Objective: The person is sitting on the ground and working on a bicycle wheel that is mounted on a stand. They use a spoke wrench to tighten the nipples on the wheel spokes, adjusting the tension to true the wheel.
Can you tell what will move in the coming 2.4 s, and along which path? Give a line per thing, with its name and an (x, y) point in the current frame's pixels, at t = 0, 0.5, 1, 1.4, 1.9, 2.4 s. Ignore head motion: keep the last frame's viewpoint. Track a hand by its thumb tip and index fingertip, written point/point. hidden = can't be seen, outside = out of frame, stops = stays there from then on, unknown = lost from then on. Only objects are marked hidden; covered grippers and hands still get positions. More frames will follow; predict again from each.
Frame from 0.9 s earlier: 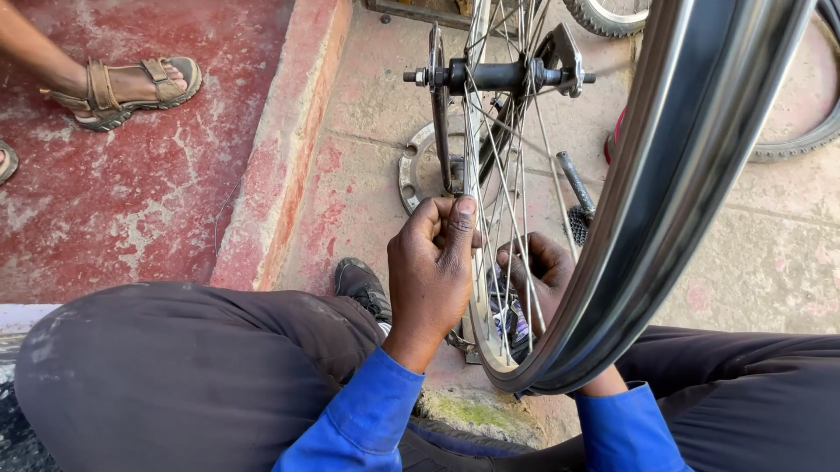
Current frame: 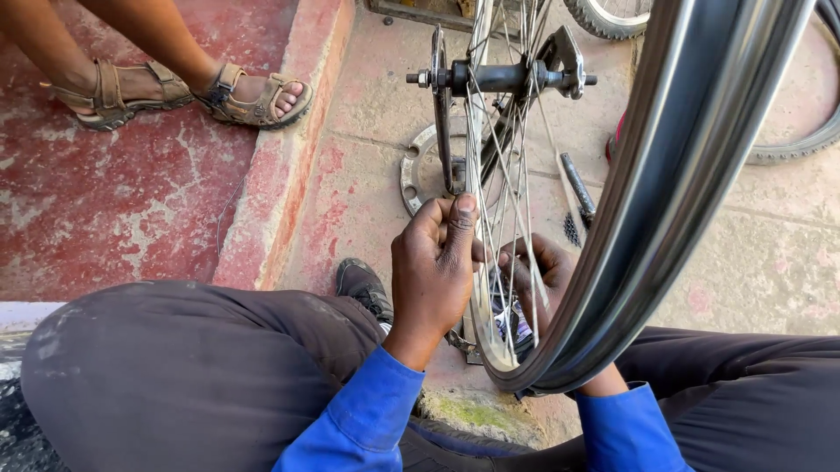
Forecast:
left hand: (467, 199)/(476, 230) (459, 201)/(461, 212) (468, 202)/(495, 224) (453, 196)/(462, 209) (463, 201)/(472, 237) (453, 195)/(482, 229)
right hand: (496, 255)/(501, 262) (497, 250)/(502, 259) (499, 248)/(503, 256) (508, 243)/(513, 252) stops

